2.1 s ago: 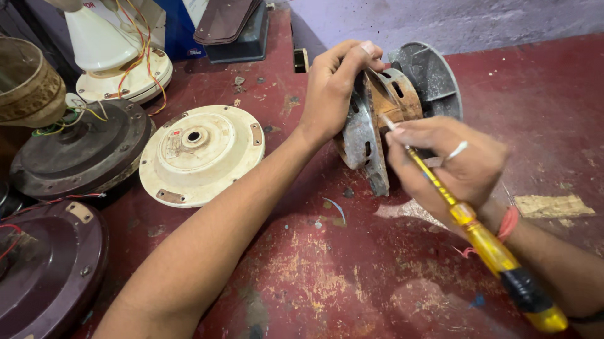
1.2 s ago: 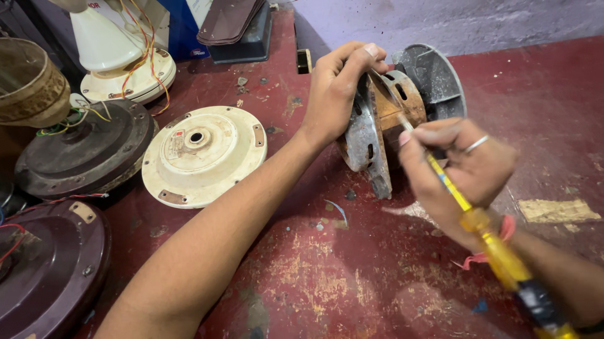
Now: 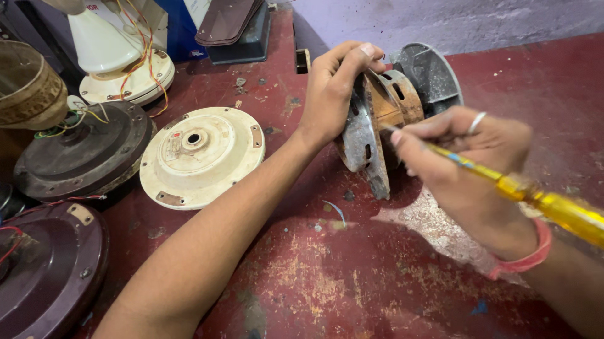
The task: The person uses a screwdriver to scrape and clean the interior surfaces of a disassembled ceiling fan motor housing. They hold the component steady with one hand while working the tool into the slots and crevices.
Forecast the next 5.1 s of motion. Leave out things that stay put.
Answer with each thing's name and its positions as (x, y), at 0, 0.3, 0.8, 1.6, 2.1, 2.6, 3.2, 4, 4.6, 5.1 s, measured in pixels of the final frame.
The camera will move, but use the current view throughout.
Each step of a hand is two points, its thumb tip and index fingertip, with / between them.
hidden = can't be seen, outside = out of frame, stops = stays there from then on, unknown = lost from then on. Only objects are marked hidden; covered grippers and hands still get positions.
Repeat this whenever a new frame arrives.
yellow screwdriver with black tape: (512, 187) (491, 202) (524, 178) (532, 175) (540, 205) (532, 164) (523, 215) (501, 233) (473, 240) (469, 249)
right hand: (407, 121)/(412, 123) (401, 128)/(408, 125) (415, 124)/(418, 131) (412, 119)/(413, 127) (443, 121)/(447, 130) (458, 143)/(452, 136) (424, 137)/(428, 128) (407, 140)/(416, 141) (405, 139)/(413, 139) (397, 151)/(404, 151)

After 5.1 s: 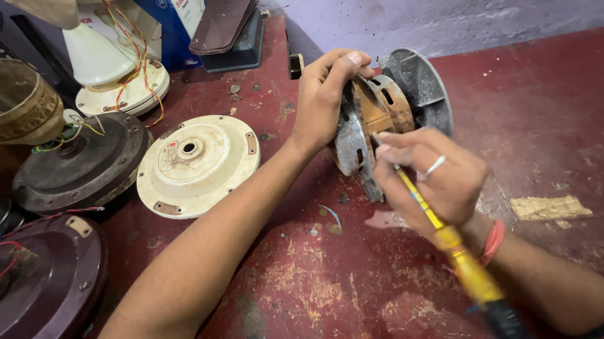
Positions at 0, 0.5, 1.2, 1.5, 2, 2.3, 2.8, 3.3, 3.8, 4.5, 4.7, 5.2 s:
yellow screwdriver with black tape: (447, 239) (447, 239) (456, 232) (457, 232) (455, 231) (462, 223) (457, 226) (451, 232) (449, 235) (463, 222) (451, 229) (436, 233)
right hand: (380, 149)/(386, 149) (378, 144)/(384, 144) (383, 139)/(392, 142) (387, 146)/(396, 146) (380, 144)/(391, 147) (374, 144)/(382, 145) (378, 146)/(387, 145) (377, 147)/(385, 147) (375, 148)/(384, 150) (391, 132)/(398, 134) (375, 143)/(384, 143) (377, 143)/(386, 143)

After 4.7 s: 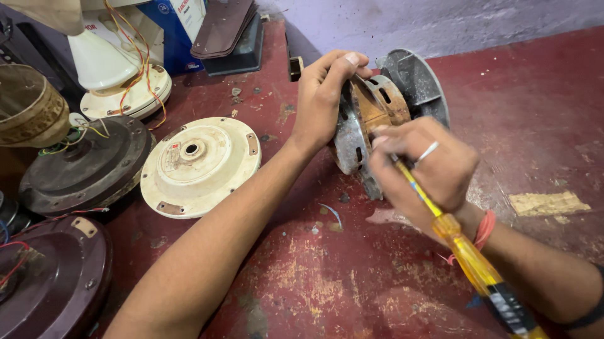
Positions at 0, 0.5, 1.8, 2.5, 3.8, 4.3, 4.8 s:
yellow screwdriver with black tape: (446, 227) (432, 231) (447, 228) (554, 169) (503, 162) (535, 163) (524, 176)
rusty motor with grey impeller: (386, 118) (386, 119) (386, 120) (386, 116) (385, 115) (391, 119) (392, 102)
left hand: (350, 56)/(367, 64) (350, 57)/(367, 65) (350, 59)/(367, 65) (350, 51)/(363, 58) (370, 84)/(365, 36) (354, 51)/(343, 21) (353, 31)/(365, 28)
right hand: (372, 143)/(381, 143) (374, 143)/(383, 144) (377, 138)/(382, 141) (457, 83)/(457, 86) (433, 149)/(471, 152) (459, 123)/(485, 152) (440, 103)/(462, 121)

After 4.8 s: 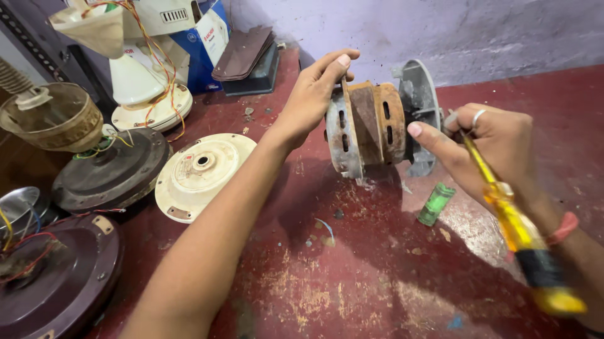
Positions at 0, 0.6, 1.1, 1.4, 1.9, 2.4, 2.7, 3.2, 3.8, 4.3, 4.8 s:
yellow screwdriver with black tape: (500, 198) (518, 179) (499, 153) (501, 162) (522, 160) (536, 166) outside (506, 206) (524, 172) (479, 193) (469, 207)
rusty motor with grey impeller: (380, 123) (400, 123) (398, 117) (399, 115) (393, 129) (387, 121) (393, 126) (393, 130) (388, 124) (388, 124) (383, 141)
left hand: (346, 60)/(359, 57) (382, 53)/(383, 58) (383, 46)/(388, 54) (378, 48)/(382, 58) (363, 63)/(371, 75) (363, 63)/(366, 77) (369, 66)/(373, 75) (367, 69)/(370, 78) (361, 64)/(367, 80) (357, 68)/(369, 82) (351, 93)/(355, 101)
right hand: (423, 126)/(444, 143) (445, 121)/(458, 142) (437, 130)/(468, 155) (448, 116)/(467, 148) (448, 112)/(463, 152) (472, 88)/(466, 115) (523, 84)/(500, 99) (411, 137)/(418, 124) (492, 80)/(480, 102) (421, 143)/(451, 170) (431, 142)/(461, 175)

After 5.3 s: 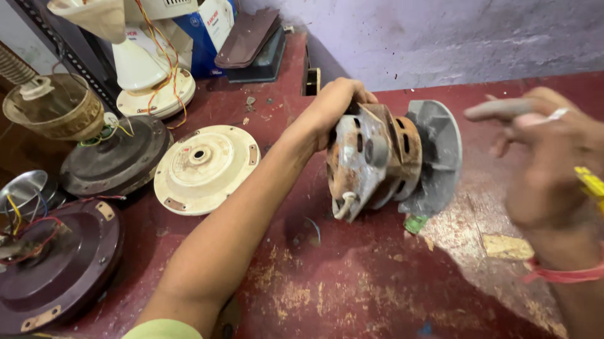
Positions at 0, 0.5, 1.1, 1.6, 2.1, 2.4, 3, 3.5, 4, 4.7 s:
yellow screwdriver with black tape: (591, 183) (534, 239) outside (543, 181) (598, 205) outside outside (555, 112) (547, 132) (529, 146)
rusty motor with grey impeller: (392, 158) (388, 162) (382, 152) (396, 135) (401, 141) (409, 127) (405, 123) (416, 133) (431, 106) (430, 108)
left hand: (363, 98)/(377, 107) (357, 101)/(372, 108) (350, 95)/(368, 102) (359, 79)/(378, 81) (375, 75)/(379, 89) (364, 72)/(381, 86) (361, 73)/(377, 92) (373, 90)/(378, 90) (394, 91)/(386, 68) (429, 137)/(393, 78)
right hand: (535, 109)/(487, 131) (461, 132)/(476, 133) (599, 126)/outside (546, 108)/(549, 105) (561, 127)/(542, 124) (562, 113)/(589, 102) (524, 60)/(518, 49) (445, 85)/(471, 54) (470, 114)/(485, 75) (462, 119)/(475, 93)

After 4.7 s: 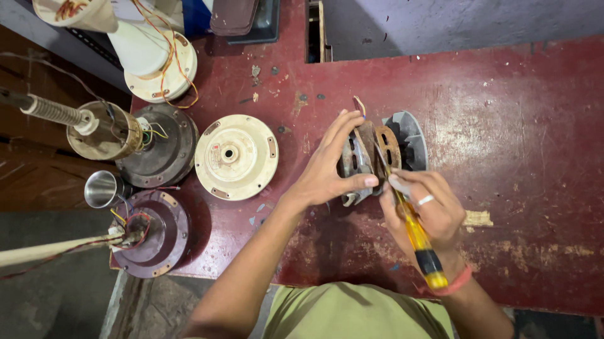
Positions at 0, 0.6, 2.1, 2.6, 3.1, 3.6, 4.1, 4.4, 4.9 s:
yellow screwdriver with black tape: (410, 217) (405, 218) (407, 208) (411, 216) (400, 215) (415, 198) (420, 213) (421, 210) (422, 220)
left hand: (376, 184)/(361, 121) (378, 185)/(354, 114) (383, 192)/(361, 122) (383, 191)/(362, 121) (386, 196)/(365, 124) (384, 192)/(366, 126) (384, 189)/(364, 124) (387, 197)/(365, 126) (354, 129)/(363, 126)
right hand: (387, 190)/(393, 181) (386, 196)/(391, 183) (386, 189)/(392, 174) (389, 191)/(394, 174) (385, 197)/(389, 179) (390, 179)/(397, 168) (390, 176)/(396, 167) (398, 173)/(400, 171) (401, 192)/(408, 190)

